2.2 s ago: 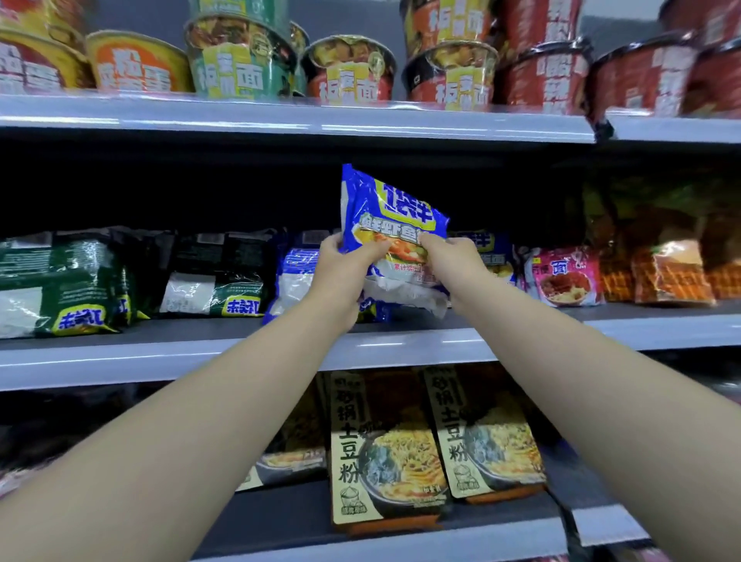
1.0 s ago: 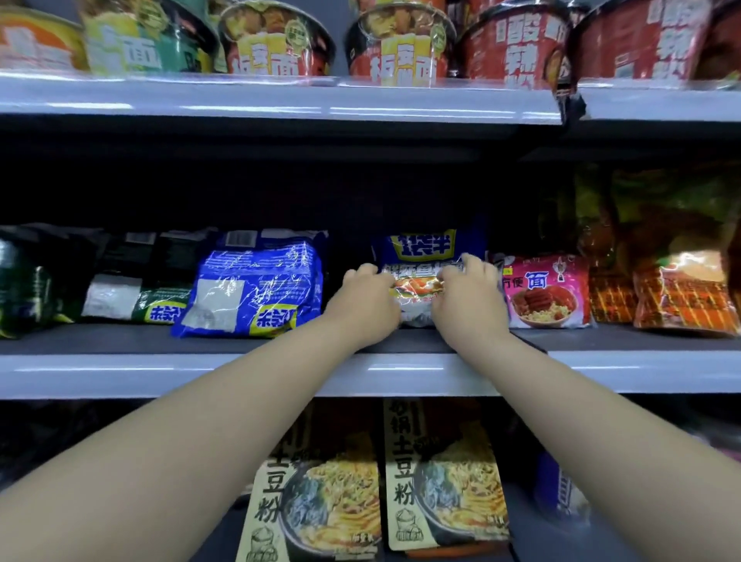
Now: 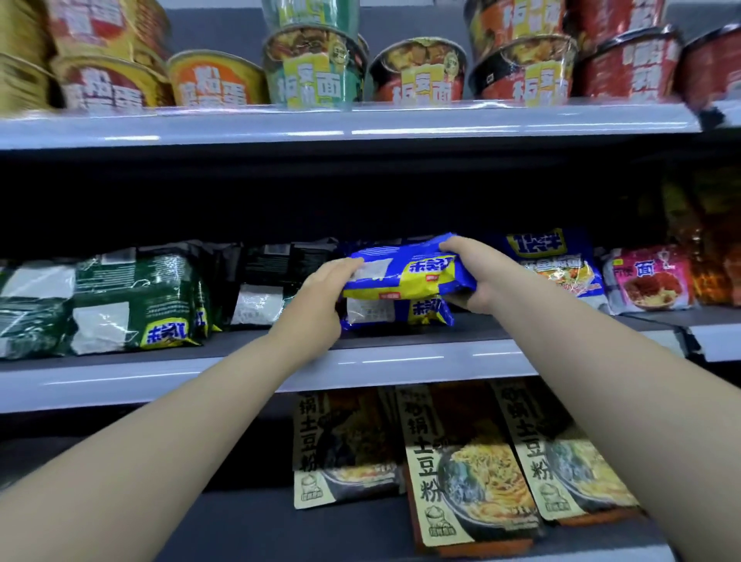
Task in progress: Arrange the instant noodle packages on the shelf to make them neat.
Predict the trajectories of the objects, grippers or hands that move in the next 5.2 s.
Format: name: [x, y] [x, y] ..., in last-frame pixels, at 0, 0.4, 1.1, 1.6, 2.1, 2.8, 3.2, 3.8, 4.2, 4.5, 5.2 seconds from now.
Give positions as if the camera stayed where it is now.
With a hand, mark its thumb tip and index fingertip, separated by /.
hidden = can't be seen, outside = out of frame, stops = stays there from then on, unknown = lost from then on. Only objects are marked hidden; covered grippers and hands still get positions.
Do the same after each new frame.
blue shrimp noodle packet: [403, 270] [396, 274] [379, 283] [359, 289] [344, 283] [355, 313] [344, 312] hidden hidden hidden hidden
blue shrimp noodle packet: [396, 308] [396, 308] [414, 291] [427, 280] [454, 263] [384, 283] [353, 244] [338, 286] [401, 281] [401, 283] [407, 282]
left hand: [326, 311]/[359, 259] [345, 282]/[336, 268] [358, 284]/[342, 266] [351, 297]/[327, 279] [333, 290]/[302, 272] [363, 304]/[331, 257] [332, 261]/[324, 263] [310, 273]/[285, 282] [379, 282]/[365, 264] [386, 312]/[371, 261] [269, 292]/[265, 274]
right hand: [435, 248]/[436, 259] [447, 278]/[433, 287] [437, 268]/[430, 284] [422, 291]/[424, 298] [469, 256]/[482, 270] [428, 260]/[419, 276] [396, 261]/[410, 267] [359, 284]/[379, 282] [423, 285]/[437, 273] [419, 322]/[433, 287] [293, 279]/[312, 266]

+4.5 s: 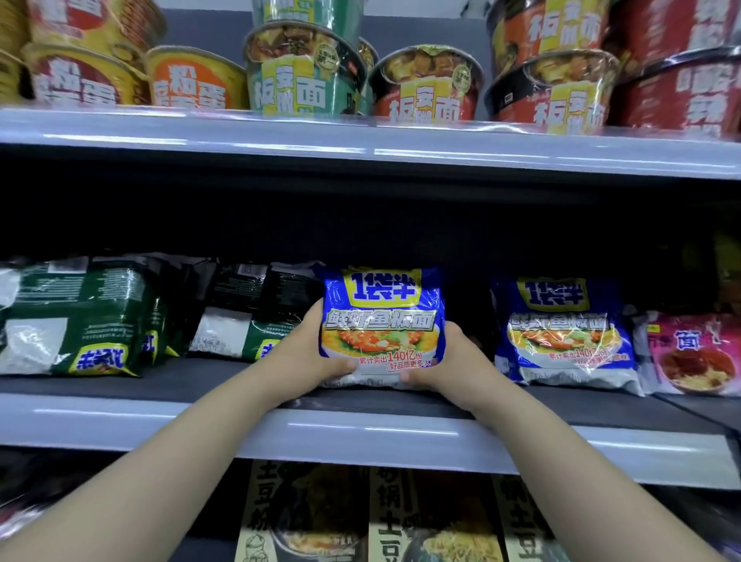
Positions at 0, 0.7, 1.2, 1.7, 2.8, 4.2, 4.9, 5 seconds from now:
blue shrimp noodle packet: [382, 327] [401, 326] stops
dark green noodle packet: [252, 313] [252, 313] [223, 310] [200, 295] [222, 308] outside stops
dark green noodle packet: [72, 319] [72, 319] [72, 319] [72, 319] [72, 319] [92, 316] [107, 308] [118, 309]
left hand: [358, 362]/[349, 298] [228, 322]/[231, 299] [221, 341]/[218, 298] [187, 307]/[196, 287] [231, 341]/[239, 307] outside/[12, 279] [22, 298]/[26, 286] [35, 309]/[40, 297]
right hand: [396, 378]/[420, 335] [248, 315]/[277, 298] [259, 327]/[302, 316] [284, 324]/[282, 276] [252, 344]/[283, 313] [101, 294]/[130, 312] [95, 323]/[145, 311] [110, 319]/[148, 312]

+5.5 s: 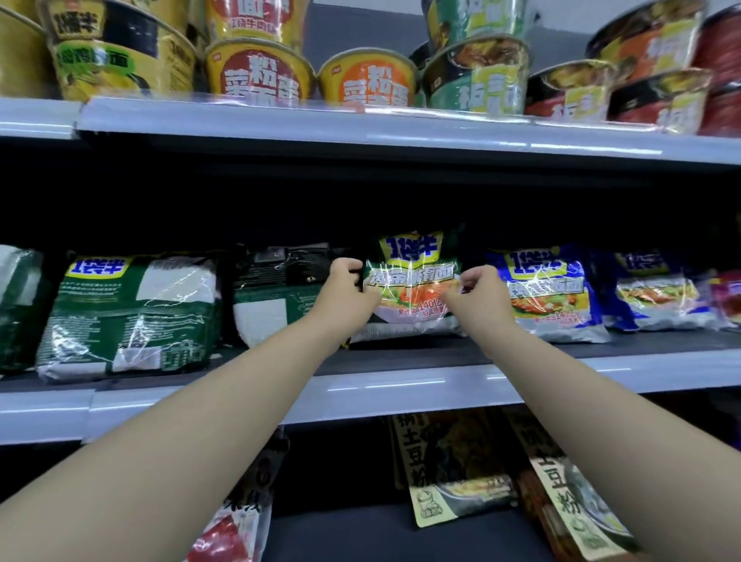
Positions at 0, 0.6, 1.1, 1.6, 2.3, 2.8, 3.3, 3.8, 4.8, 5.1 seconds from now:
dark green noodle packet: [411, 282] [428, 296] stops
dark green noodle packet: [284, 294] [284, 294] [285, 288] [307, 275] [296, 294] stops
dark green noodle packet: [133, 315] [133, 315] [133, 315] [133, 315] [133, 315] [133, 315] [159, 319] [144, 286] [191, 260] [197, 263]
left hand: [376, 287]/[360, 260] [300, 301]/[309, 277] [255, 321]/[253, 294] [245, 294]/[256, 254] [256, 316]/[266, 288] [119, 281]/[159, 265] [51, 346]/[91, 286] [55, 260]/[48, 260] [136, 277]/[145, 283] [129, 267]/[62, 244]
right hand: [441, 288]/[460, 275] [364, 293]/[370, 262] [329, 289]/[344, 280] [334, 291]/[346, 265] [324, 314]/[323, 290] [254, 316]/[234, 280] [235, 331]/[188, 285] [187, 260]/[198, 292] [202, 267]/[246, 299] [206, 270]/[225, 252]

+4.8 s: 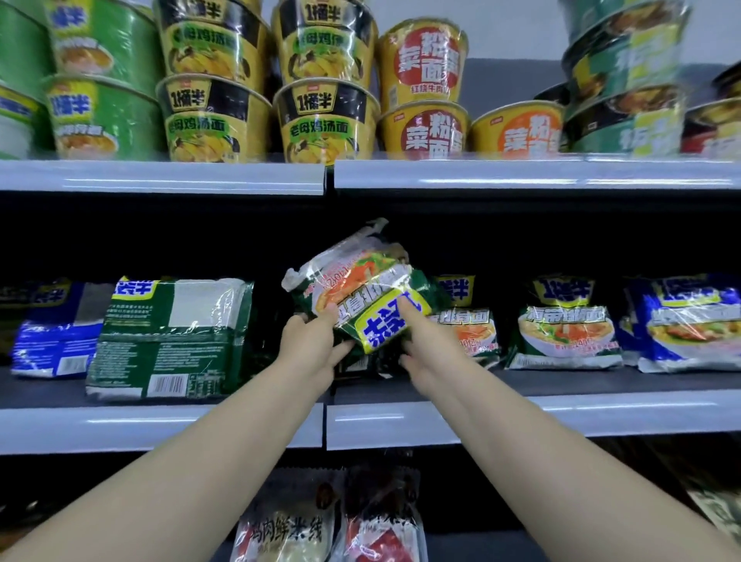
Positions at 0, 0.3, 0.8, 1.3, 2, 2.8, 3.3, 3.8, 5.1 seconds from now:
dark green noodle packet: [365, 290] [383, 293] [417, 329] [463, 325] stops
dark green noodle packet: hidden hidden [321, 332] [321, 332] [336, 329] [310, 322] [313, 330] [328, 324] [252, 341]
dark green noodle packet: [168, 338] [168, 338] [168, 338] [168, 338] [168, 338] [168, 338] [168, 338] [168, 338] [143, 304]
left hand: [336, 306]/[329, 310] [334, 298]/[274, 278] [386, 341]/[371, 322] [437, 347]/[415, 309] [308, 350]/[277, 327] [326, 335]/[342, 307] [293, 367]/[301, 341] [296, 360]/[315, 339] [119, 325]/[127, 297]
right hand: [391, 297]/[409, 324] [405, 301]/[416, 284] [441, 302]/[471, 274] [485, 319]/[509, 311] [361, 339]/[384, 315] [328, 298]/[321, 313] [364, 330]/[372, 296] [339, 361]/[344, 355] [154, 290]/[151, 283]

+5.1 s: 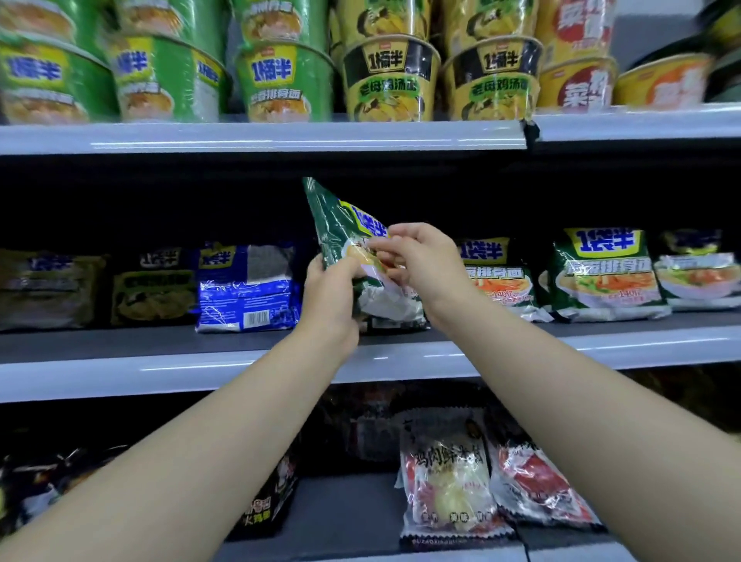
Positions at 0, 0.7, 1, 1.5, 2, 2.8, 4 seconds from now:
dark green noodle packet: [361, 255] [490, 266] [499, 281] [508, 281] stops
dark green noodle packet: hidden [363, 285] [363, 285] [373, 285] [360, 236] [365, 282] [353, 288]
left hand: [363, 270]/[355, 248] [451, 282]/[453, 260] [468, 294]/[472, 267] [382, 289]/[388, 275] [389, 260]/[348, 249] [331, 300]/[329, 289] [191, 298]/[205, 284]
right hand: [387, 239]/[384, 233] [524, 263]/[550, 253] [526, 296]/[532, 273] [421, 276]/[429, 261] [386, 225]/[369, 250] [390, 287]/[421, 264] [251, 303]/[262, 282]

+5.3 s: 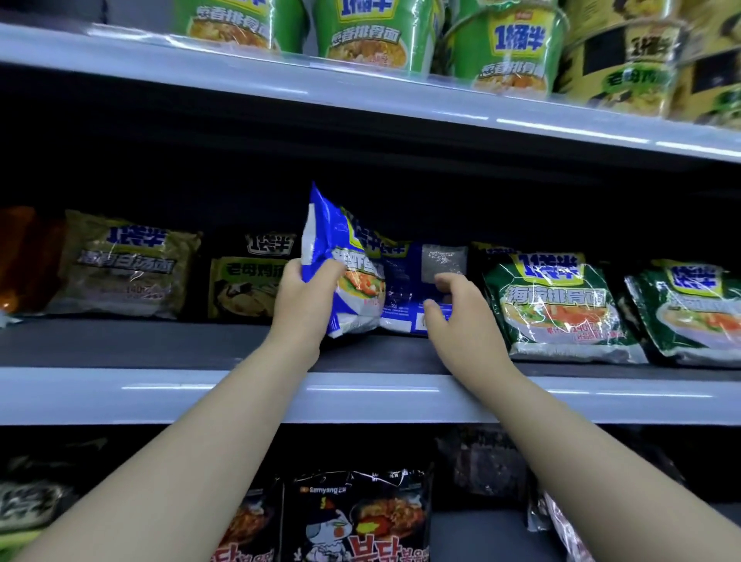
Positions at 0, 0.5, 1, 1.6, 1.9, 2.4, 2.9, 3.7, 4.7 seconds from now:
blue shrimp noodle packet: [345, 267] [401, 288] [388, 287] [394, 288] stops
left hand: [342, 261]/[333, 260] [364, 278]/[364, 279] [354, 301]/[349, 285] [359, 297]/[343, 267] [340, 314]/[330, 295] [78, 367]/[75, 312] outside outside outside
right hand: [428, 297]/[433, 271] [429, 302]/[451, 289] [425, 333]/[431, 285] [437, 304]/[429, 297] [394, 326]/[393, 297] [99, 404]/[139, 332] outside outside outside

